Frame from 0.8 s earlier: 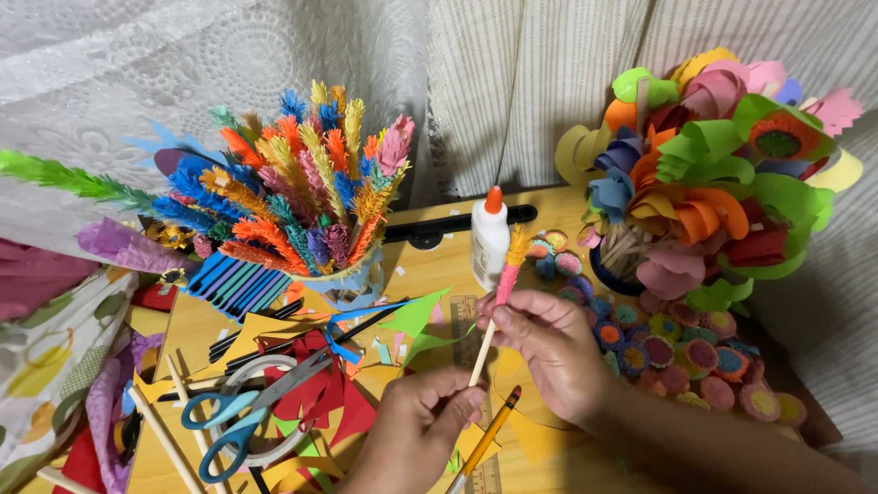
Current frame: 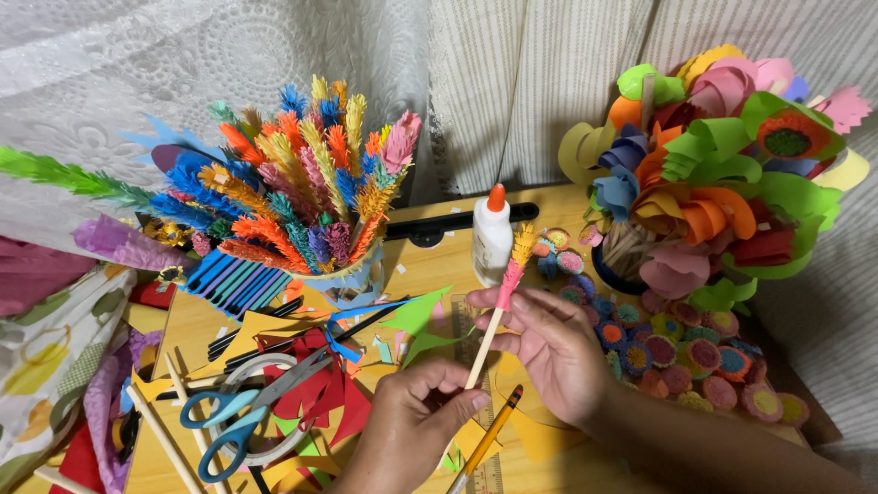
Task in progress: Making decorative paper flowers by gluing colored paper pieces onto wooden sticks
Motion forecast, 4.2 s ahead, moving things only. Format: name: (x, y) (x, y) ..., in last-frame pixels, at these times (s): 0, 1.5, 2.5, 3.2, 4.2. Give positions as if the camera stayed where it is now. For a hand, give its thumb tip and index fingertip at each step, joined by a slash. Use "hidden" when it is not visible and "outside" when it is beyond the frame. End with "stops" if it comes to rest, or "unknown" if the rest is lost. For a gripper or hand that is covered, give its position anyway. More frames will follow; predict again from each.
left hand: (485, 395)/(483, 393) (463, 377)/(480, 374) (454, 370)/(471, 357) (445, 365)/(464, 352) (458, 374)/(472, 354)
right hand: (519, 302)/(487, 295) (509, 304)/(496, 299) (510, 302)/(495, 296) (514, 308)/(510, 293) (508, 311)/(502, 300)

